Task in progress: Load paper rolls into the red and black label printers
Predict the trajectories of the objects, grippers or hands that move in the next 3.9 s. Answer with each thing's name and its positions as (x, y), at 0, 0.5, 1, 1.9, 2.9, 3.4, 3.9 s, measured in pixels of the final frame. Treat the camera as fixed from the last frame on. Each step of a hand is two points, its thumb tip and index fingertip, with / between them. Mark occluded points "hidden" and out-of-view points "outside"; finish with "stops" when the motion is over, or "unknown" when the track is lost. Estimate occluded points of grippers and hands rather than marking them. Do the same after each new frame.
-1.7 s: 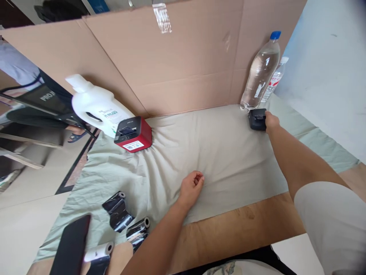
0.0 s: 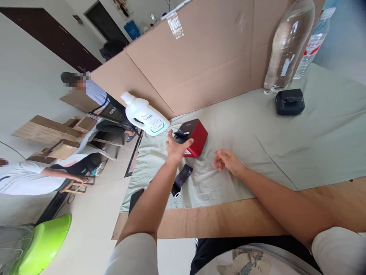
red label printer with black lid: (192, 138) (223, 162) stops
paper roll with black trailing strip: hidden hidden hidden (218, 152) (221, 155) (161, 166) hidden
left hand: (192, 140)/(171, 130) (227, 182)/(205, 165) (209, 174)/(197, 150) (202, 162)/(202, 154) (220, 160)/(223, 154) (164, 167)/(162, 161) unknown
right hand: (215, 150)/(214, 156) (228, 141)/(224, 140) (222, 152)/(221, 132) (231, 141)/(226, 140) stops

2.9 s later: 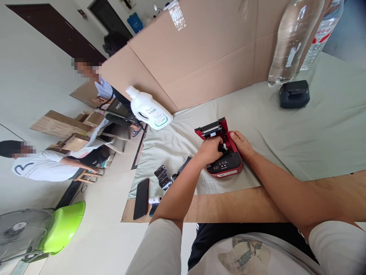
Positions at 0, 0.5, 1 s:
paper roll with black trailing strip: (221, 147) (164, 157) hidden
left hand: (220, 152)/(223, 146) (167, 158)/(165, 152) unknown

